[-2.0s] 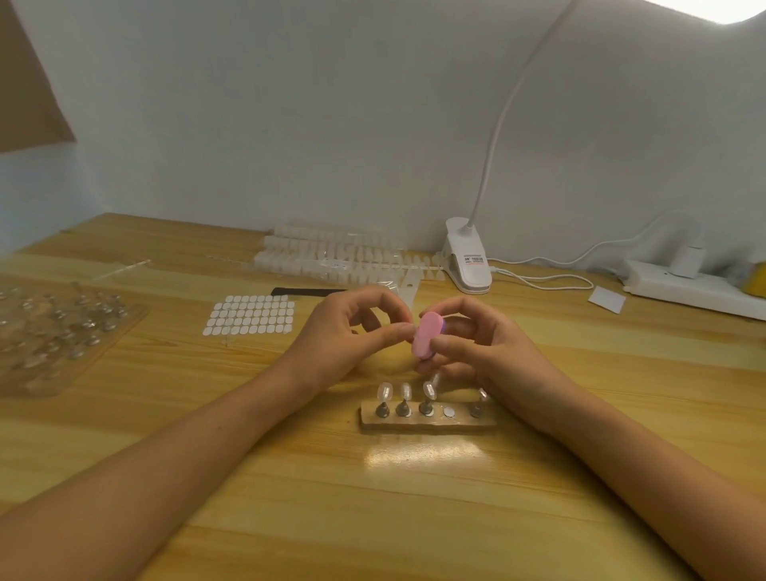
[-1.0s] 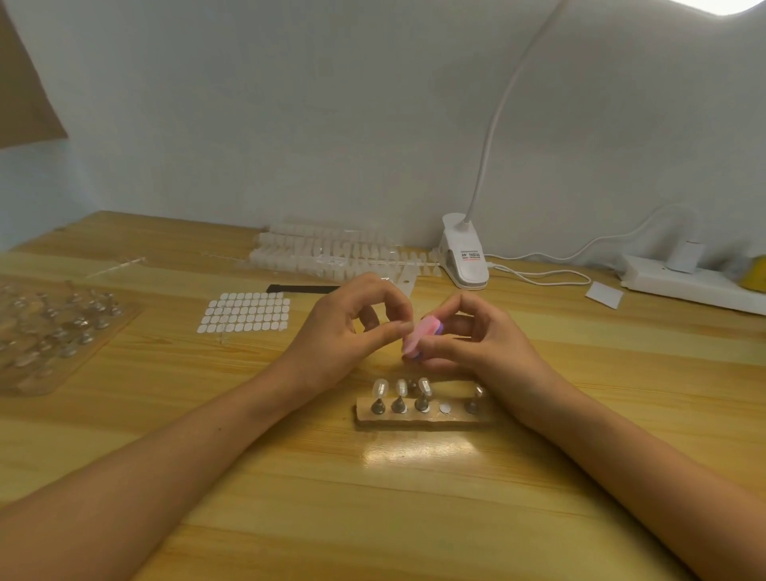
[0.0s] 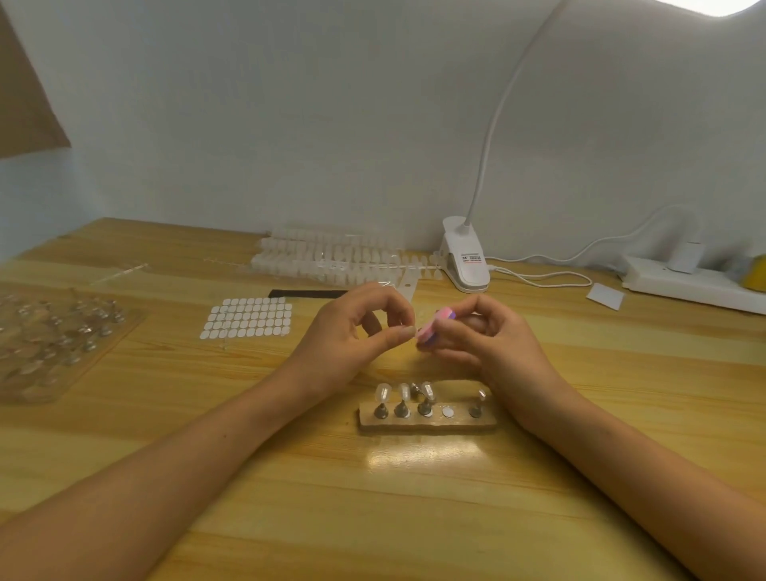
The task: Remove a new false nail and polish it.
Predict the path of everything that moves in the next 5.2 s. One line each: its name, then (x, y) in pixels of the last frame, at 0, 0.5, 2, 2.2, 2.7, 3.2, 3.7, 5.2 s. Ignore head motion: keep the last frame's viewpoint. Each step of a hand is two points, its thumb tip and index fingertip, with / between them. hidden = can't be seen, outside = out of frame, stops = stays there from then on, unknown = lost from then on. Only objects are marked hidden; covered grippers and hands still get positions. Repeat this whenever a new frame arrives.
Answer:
pink nail buffer block: (434, 326) (441, 322) (429, 335) (440, 322) (495, 327) stops
clear false nail: (416, 331) (419, 333) (417, 333) (419, 333) (418, 331) (441, 342) (488, 385) (478, 395)
left hand: (416, 330)/(417, 328) (416, 329)/(417, 327) (419, 332)/(418, 329) (416, 331)/(418, 328) (417, 329)/(414, 329) (447, 339)/(450, 352) (504, 418)/(478, 385) (492, 405)/(473, 398)
right hand: (434, 326)/(434, 318) (436, 324)/(436, 315) (428, 335)/(433, 321) (438, 322)/(441, 313) (494, 330)/(495, 313) (439, 354)/(431, 333) (497, 397)/(487, 379) (481, 396)/(476, 388)

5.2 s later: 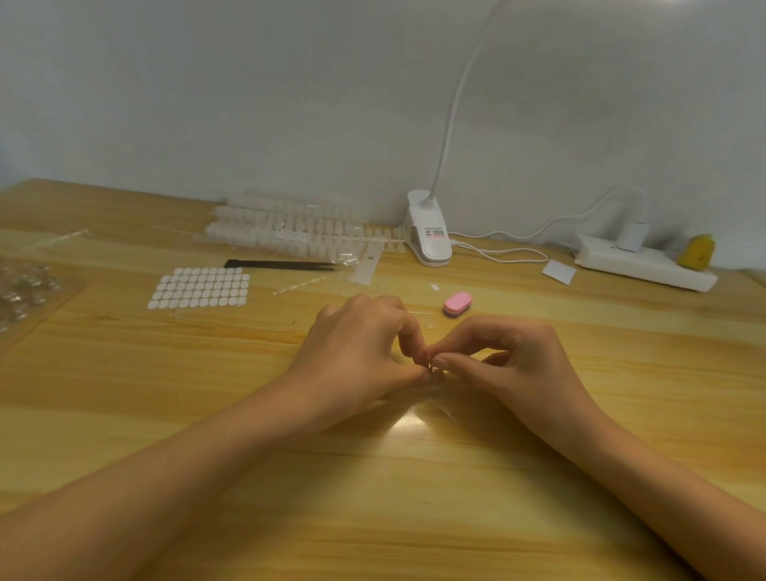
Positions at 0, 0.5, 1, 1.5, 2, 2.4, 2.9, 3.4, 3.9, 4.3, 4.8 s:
wooden nail stand with metal pegs: (383, 384) (383, 384) (383, 384) (383, 384) (383, 384) (383, 384) (383, 384) (383, 384) (382, 385) (578, 364) outside
clear false nail: (431, 361) (431, 360) (431, 363) (431, 363) (434, 361) (434, 361) (433, 361) (433, 361) (433, 361) (638, 371) hidden
metal peg with clear nail tip: (364, 354) (364, 354) (364, 354) (364, 354) (364, 354) (364, 354) (383, 363) (375, 366) (395, 368) (649, 359) hidden
left hand: (444, 371)/(426, 364) (443, 369)/(425, 364) (446, 369)/(423, 365) (441, 370)/(418, 365) (437, 337)/(422, 356) (374, 358)/(389, 346) (376, 366)/(387, 354) (365, 327)/(381, 320) (360, 296)/(376, 326) (496, 359)/(506, 356) (678, 328)/(660, 335)
right hand: (433, 362)/(430, 354) (431, 368)/(431, 354) (430, 370)/(432, 357) (431, 366)/(428, 353) (439, 373)/(431, 347) (459, 326)/(437, 327) (388, 378)/(389, 350) (394, 380)/(390, 356) (420, 392)/(413, 365) (615, 398)/(619, 371) outside

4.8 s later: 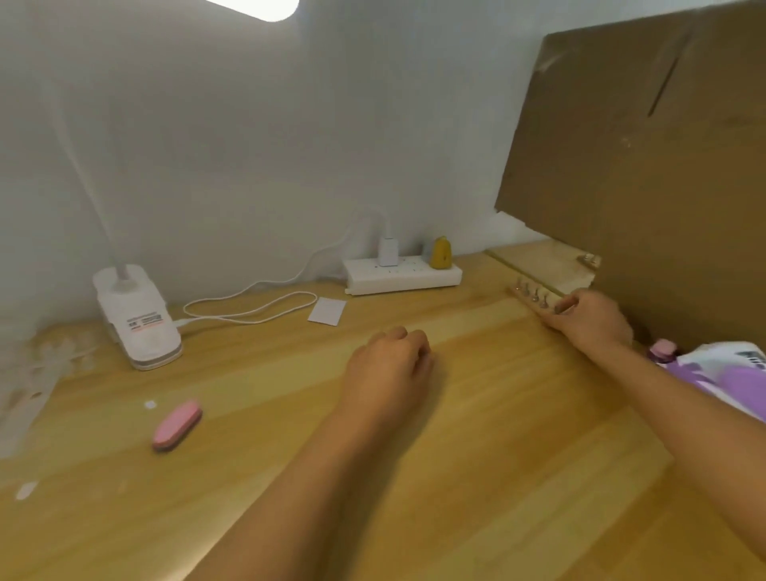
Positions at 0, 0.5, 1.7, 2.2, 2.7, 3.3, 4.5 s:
wooden nail stand with metal pegs: (535, 302) (558, 298) hidden hidden hidden hidden hidden
small strip of clear false nails: (77, 486) (77, 486) (77, 486) (77, 486) (77, 486) hidden outside
right hand: (540, 315)/(553, 314) (541, 308)/(564, 304) outside outside outside outside outside

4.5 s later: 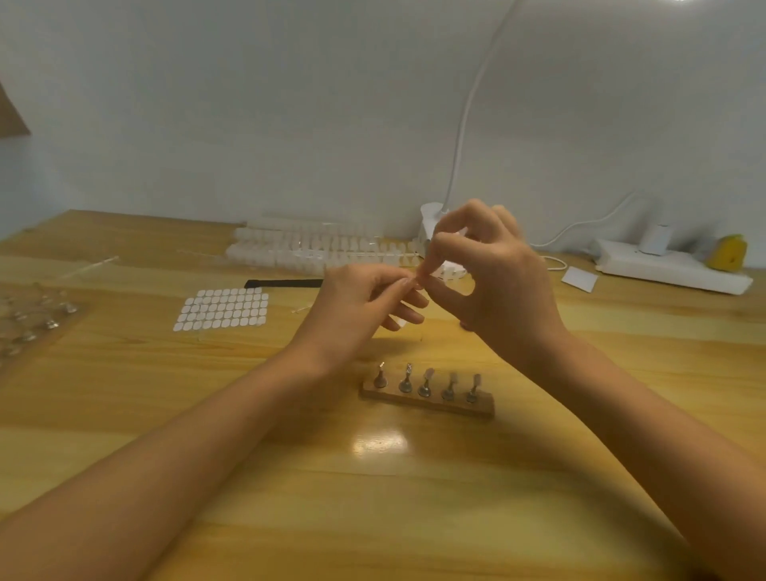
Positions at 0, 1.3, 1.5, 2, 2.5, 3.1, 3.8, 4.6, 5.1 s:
pink nail buffer block: (474, 317) (474, 317) (474, 317) (459, 299) (412, 317) (412, 322) (416, 313) (416, 319) (415, 325)
clear false nail: (418, 278) (407, 309) (392, 283) (390, 282) (404, 294) (409, 303) stops
left hand: (411, 276)/(426, 283) (407, 308)/(404, 305) (396, 283)/(385, 292) (394, 288)/(398, 277) (409, 293)/(407, 295) (408, 301)/(408, 301) stops
right hand: (411, 270)/(428, 264) (416, 303)/(404, 298) (461, 300)/(450, 288) (452, 302)/(454, 290) (417, 319)/(417, 286) (424, 312)/(419, 299) stops

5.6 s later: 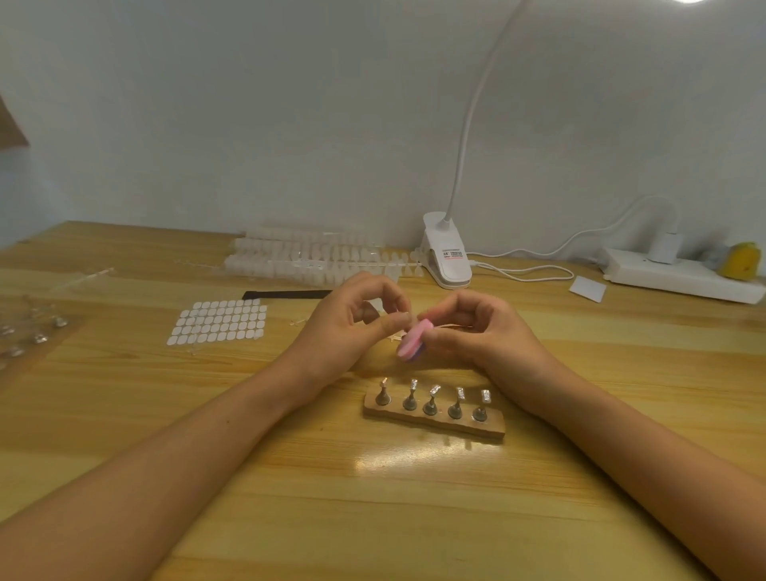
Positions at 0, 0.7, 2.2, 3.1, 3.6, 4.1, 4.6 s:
pink nail buffer block: (415, 339) (419, 333) (426, 322) (428, 321) (426, 324) (418, 333) (431, 318)
right hand: (427, 330)/(425, 316) (432, 325)/(431, 312) (437, 323)/(430, 308) (436, 320)/(430, 309) (440, 321)/(431, 306) (431, 327)/(427, 315) (438, 320)/(433, 309)

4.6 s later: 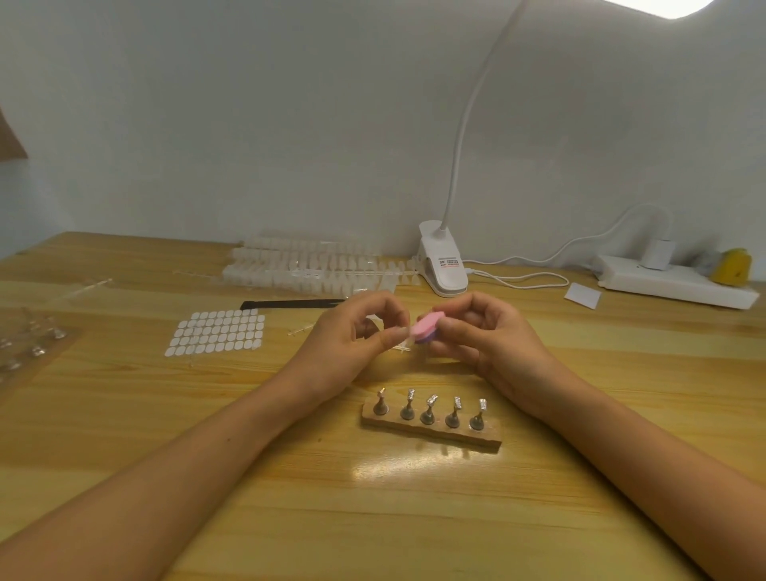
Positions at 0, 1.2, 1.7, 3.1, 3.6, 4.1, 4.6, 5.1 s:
pink nail buffer block: (427, 327) (475, 328) stops
wooden nail stand with metal pegs: (430, 424) (430, 424) (457, 423) (445, 422) (444, 423) (424, 433) stops
clear false nail: (409, 331) (421, 335) (488, 376) (471, 405) stops
small strip of clear false nails: (400, 347) (400, 347) (400, 347) (400, 347) (400, 347) (400, 347) (400, 347) (417, 357)
left hand: (410, 328)/(413, 331) (429, 331)/(434, 344) (491, 433)/(473, 386) (478, 437)/(468, 404) (477, 438)/(467, 403) (400, 355)/(407, 338) (399, 363)/(402, 326) (401, 359)/(402, 356)
right hand: (435, 330)/(430, 318) (426, 352)/(414, 326) (496, 390)/(485, 360) (480, 413)/(467, 394) (473, 415)/(473, 403) (489, 357)/(478, 350) (423, 335)/(424, 326) (421, 345)/(418, 322)

